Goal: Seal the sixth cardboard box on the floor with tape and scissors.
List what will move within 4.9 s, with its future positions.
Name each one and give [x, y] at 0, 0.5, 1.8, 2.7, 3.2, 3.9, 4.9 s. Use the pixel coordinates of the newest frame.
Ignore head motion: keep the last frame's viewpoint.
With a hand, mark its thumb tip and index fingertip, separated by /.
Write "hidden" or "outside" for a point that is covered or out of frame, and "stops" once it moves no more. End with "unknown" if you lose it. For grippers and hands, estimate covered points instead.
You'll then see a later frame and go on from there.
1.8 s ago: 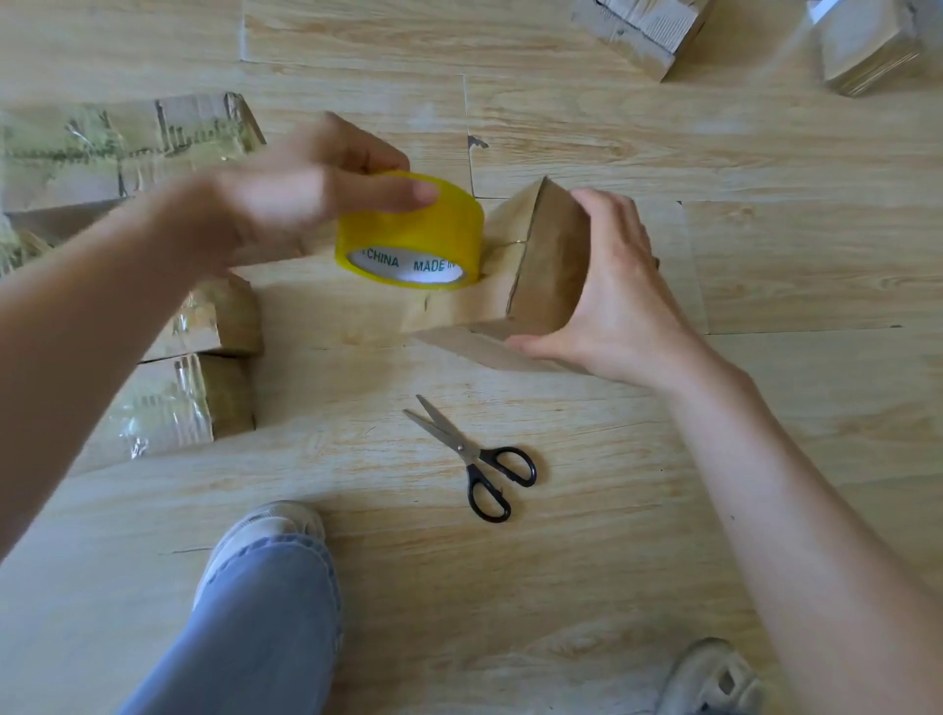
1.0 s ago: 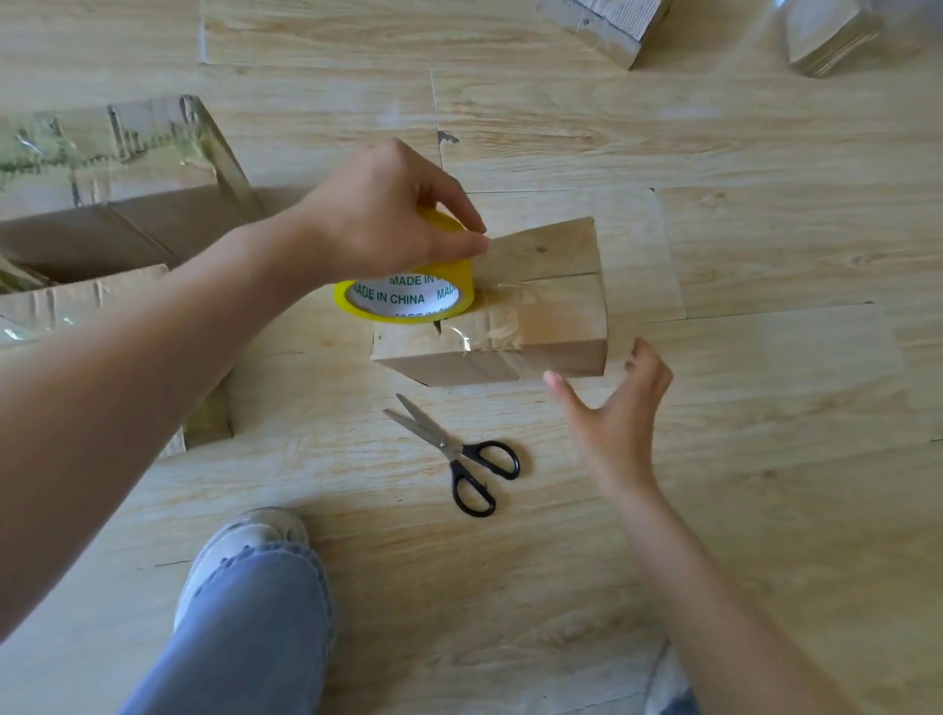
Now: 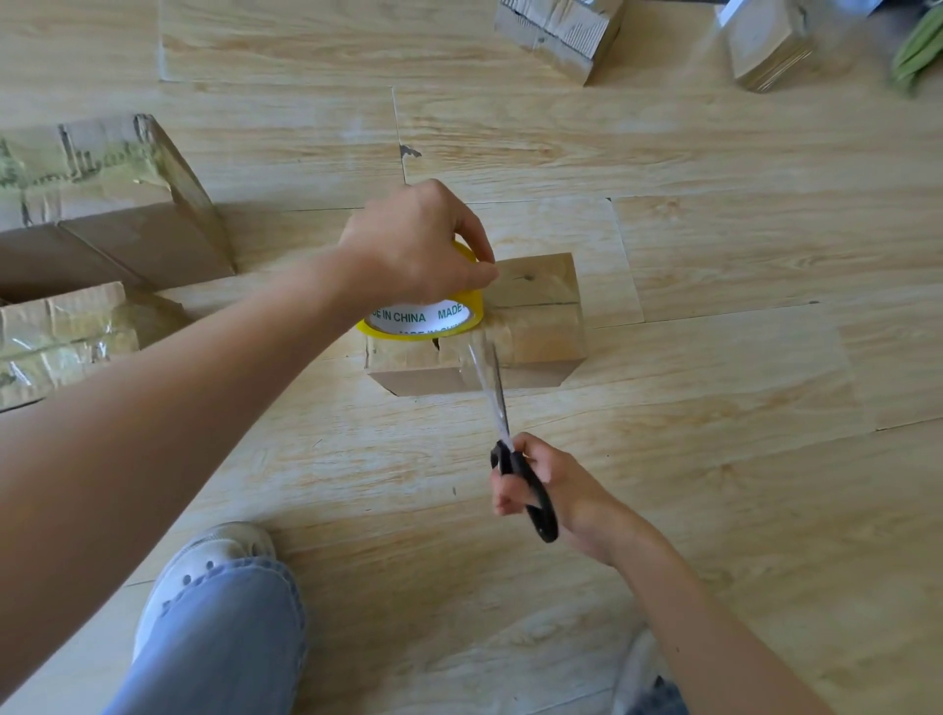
yellow tape roll: [423, 298] [425, 299] [294, 264] [292, 365] [298, 378] stops
black-handled scissors: [508, 442] [523, 353] [417, 478] [384, 456] stops
left hand: [494, 260]/[494, 261] [491, 263]/[492, 266] [314, 247]/[294, 232] [330, 397]/[321, 383] [316, 411]/[303, 408] [325, 430]/[323, 400] [500, 311]/[502, 253]
right hand: [477, 487]/[490, 468] [515, 357]/[504, 406] [413, 503]/[452, 468] [411, 468]/[406, 438] [487, 372]/[493, 352] [528, 312]/[549, 266] [512, 290]/[540, 242]

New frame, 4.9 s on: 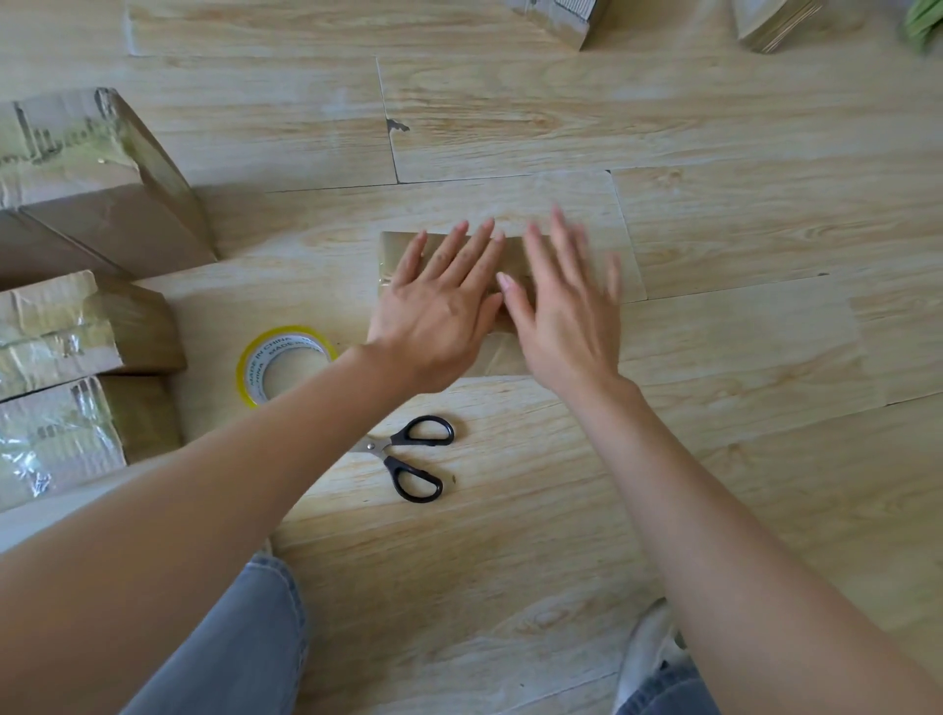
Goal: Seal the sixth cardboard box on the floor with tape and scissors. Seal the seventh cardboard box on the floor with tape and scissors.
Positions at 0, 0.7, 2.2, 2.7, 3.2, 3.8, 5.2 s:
small cardboard box with white label: [560, 15] [560, 15] [560, 15] [560, 15] [560, 15] outside outside
left hand: [496, 291]/[496, 229] [465, 290]/[426, 213] outside unknown
right hand: [508, 268]/[537, 216] [515, 271]/[534, 223] outside unknown

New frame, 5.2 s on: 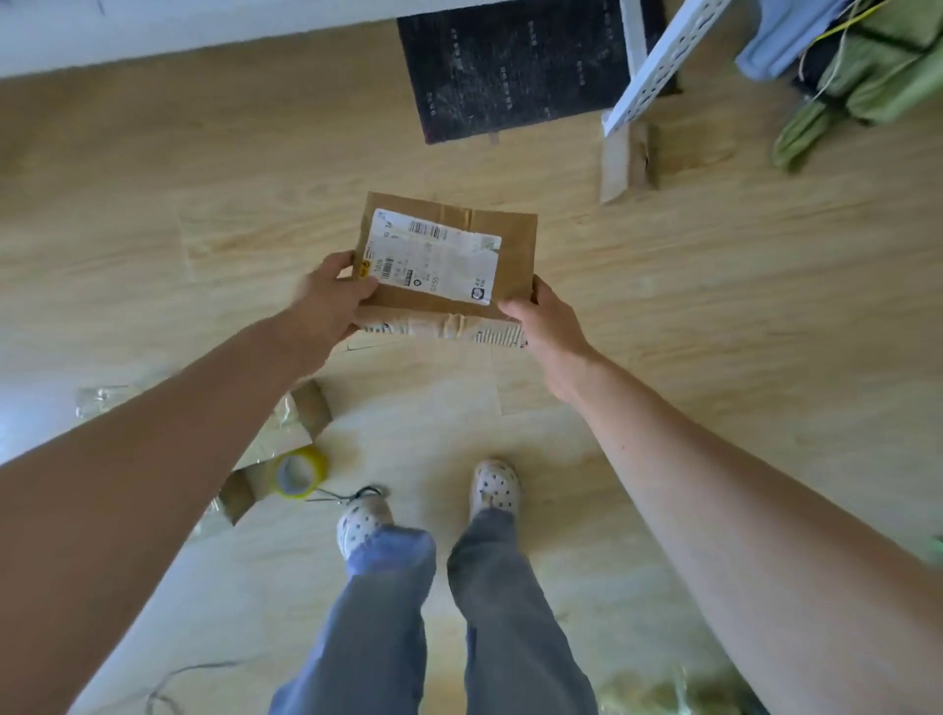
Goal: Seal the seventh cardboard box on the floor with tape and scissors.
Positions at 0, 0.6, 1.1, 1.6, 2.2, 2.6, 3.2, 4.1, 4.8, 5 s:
small cardboard box with white label: [445, 267] [325, 460] [363, 479] [395, 446] [390, 444] [397, 447] [397, 445] [389, 454] stops
left hand: [374, 279]/[368, 252] [212, 504]/[217, 461] [296, 510]/[294, 484] [352, 471]/[348, 453] [330, 448]/[343, 433] [344, 456]/[346, 456] [347, 461]/[348, 438] [319, 489]/[312, 484] [297, 497]/[298, 494] [311, 502]/[311, 499]
right hand: [499, 301]/[498, 277] [366, 518]/[375, 483] [389, 525]/[401, 494] [415, 478]/[423, 457] [422, 462]/[428, 463] [418, 466]/[436, 451] [406, 478]/[431, 447] [382, 496]/[385, 479] [320, 504]/[328, 478] [321, 500]/[323, 478]

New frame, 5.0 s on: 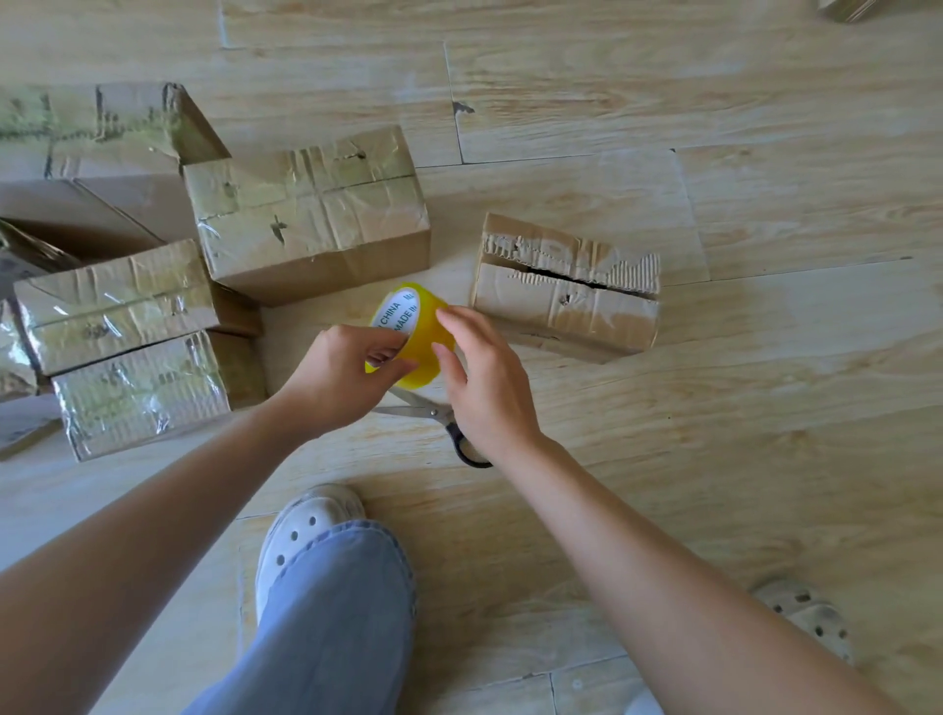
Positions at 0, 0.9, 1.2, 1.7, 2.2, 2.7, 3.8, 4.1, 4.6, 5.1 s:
yellow tape roll: [411, 336] [432, 337] [434, 331] [445, 293] [413, 279] [443, 260] [437, 290] [444, 302] [456, 313] [424, 319]
left hand: [410, 358]/[409, 356] [456, 306]/[443, 326] [456, 350]/[411, 347] [473, 275]/[419, 293] [478, 273]/[415, 276] [502, 239]/[459, 243] [494, 260]/[481, 224] [496, 268]/[481, 228] [515, 281]/[504, 247] [475, 319]/[459, 298]
right hand: [442, 337]/[445, 300] [475, 309]/[482, 310] [518, 298]/[518, 301] [636, 243]/[637, 250] [708, 282]/[707, 291] [717, 293]/[715, 298] [658, 314]/[658, 303] [663, 306]/[658, 295] [494, 334]/[520, 255] [503, 339]/[520, 261]

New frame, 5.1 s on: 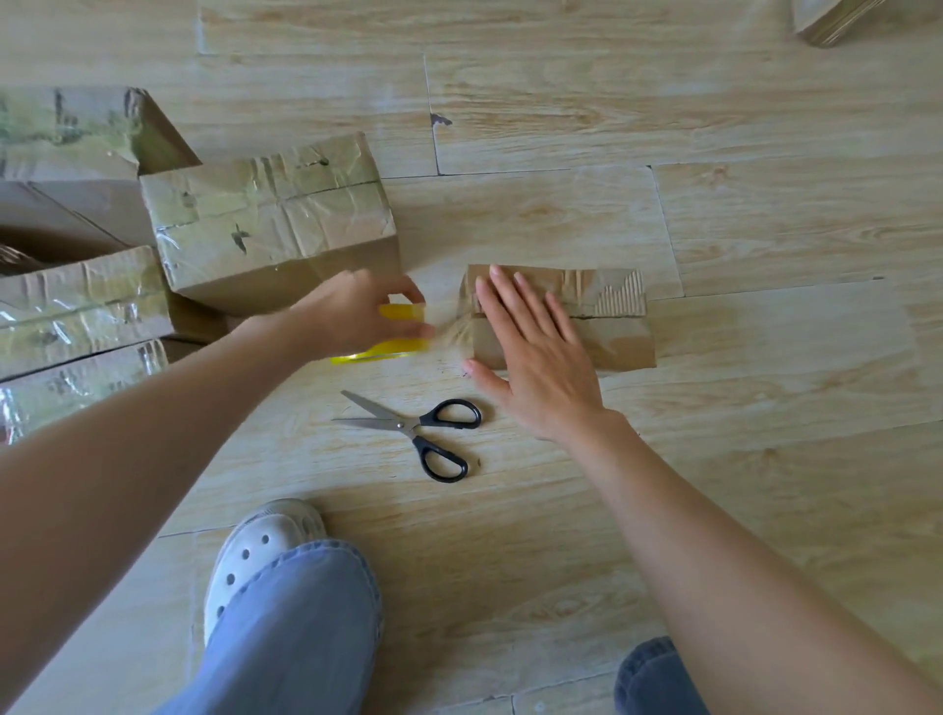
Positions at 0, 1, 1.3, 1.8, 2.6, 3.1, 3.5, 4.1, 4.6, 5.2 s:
yellow tape roll: [380, 333] [376, 336] [377, 336] [380, 342] [357, 352] [319, 356] [349, 371] [371, 351] [369, 354] [391, 355]
black-handled scissors: [410, 426] [456, 460] [459, 424] [454, 389] [445, 407] [459, 413] [452, 404] stops
left hand: [438, 333]/[424, 311] [421, 325]/[428, 310] [422, 328]/[427, 313] [424, 329]/[427, 314] [399, 295]/[396, 320] [346, 330]/[367, 323] [382, 339]/[397, 328] [415, 331]/[426, 314] [410, 329]/[364, 349] [444, 337]/[380, 350]
right hand: [464, 354]/[484, 275] [418, 497]/[470, 478] [423, 429]/[446, 456] [423, 398]/[460, 438] [410, 424]/[461, 444] [460, 440]/[490, 421] [454, 411]/[463, 403] [405, 326]/[427, 317] [475, 302]/[468, 316] [624, 303]/[618, 309]

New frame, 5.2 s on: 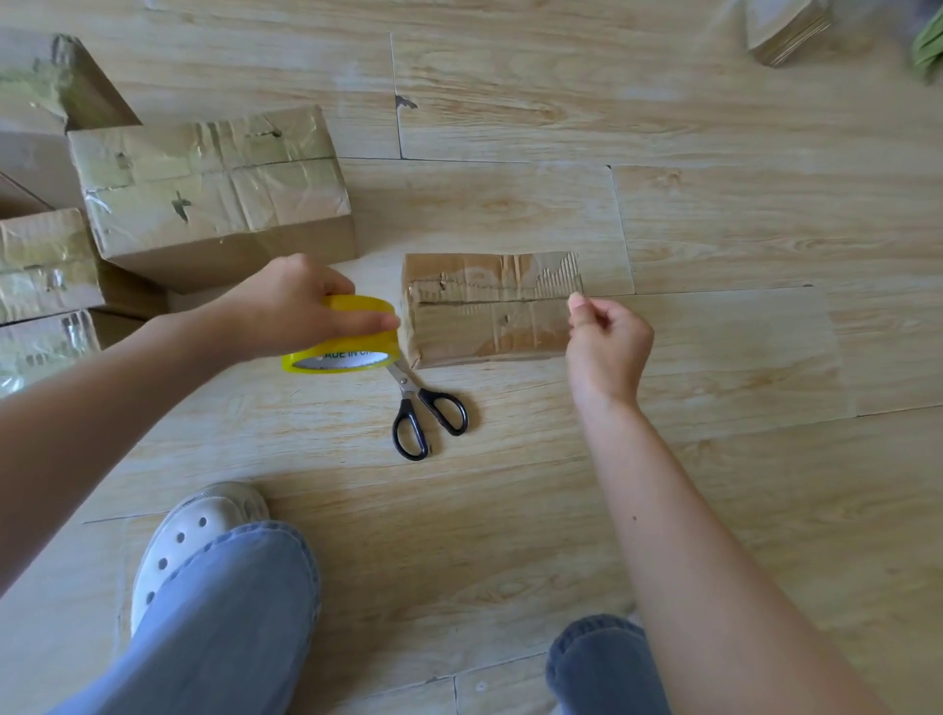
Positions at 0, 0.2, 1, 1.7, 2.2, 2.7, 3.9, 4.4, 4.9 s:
yellow tape roll: [342, 335] [332, 329] [353, 334] [358, 334] [301, 341] [302, 340] [302, 349] [273, 353] [270, 346]
black-handled scissors: [411, 389] [411, 389] [411, 389] [411, 389] [411, 389] [411, 388] [408, 394] [393, 404] [383, 422]
left hand: [395, 318]/[331, 330] [391, 311]/[329, 328] [407, 312]/[340, 328] [408, 318]/[341, 330] [362, 329]/[356, 300] [362, 331]/[352, 321] [359, 338]/[349, 330] [322, 318]/[318, 323] [292, 313]/[318, 310]
right hand: [576, 294]/[570, 300] [594, 297]/[586, 305] [595, 301]/[588, 313] [414, 339]/[427, 274] [415, 340]/[428, 275] [413, 424]/[440, 393] [369, 412]/[421, 440] [362, 429]/[427, 407] [402, 431]/[416, 407]

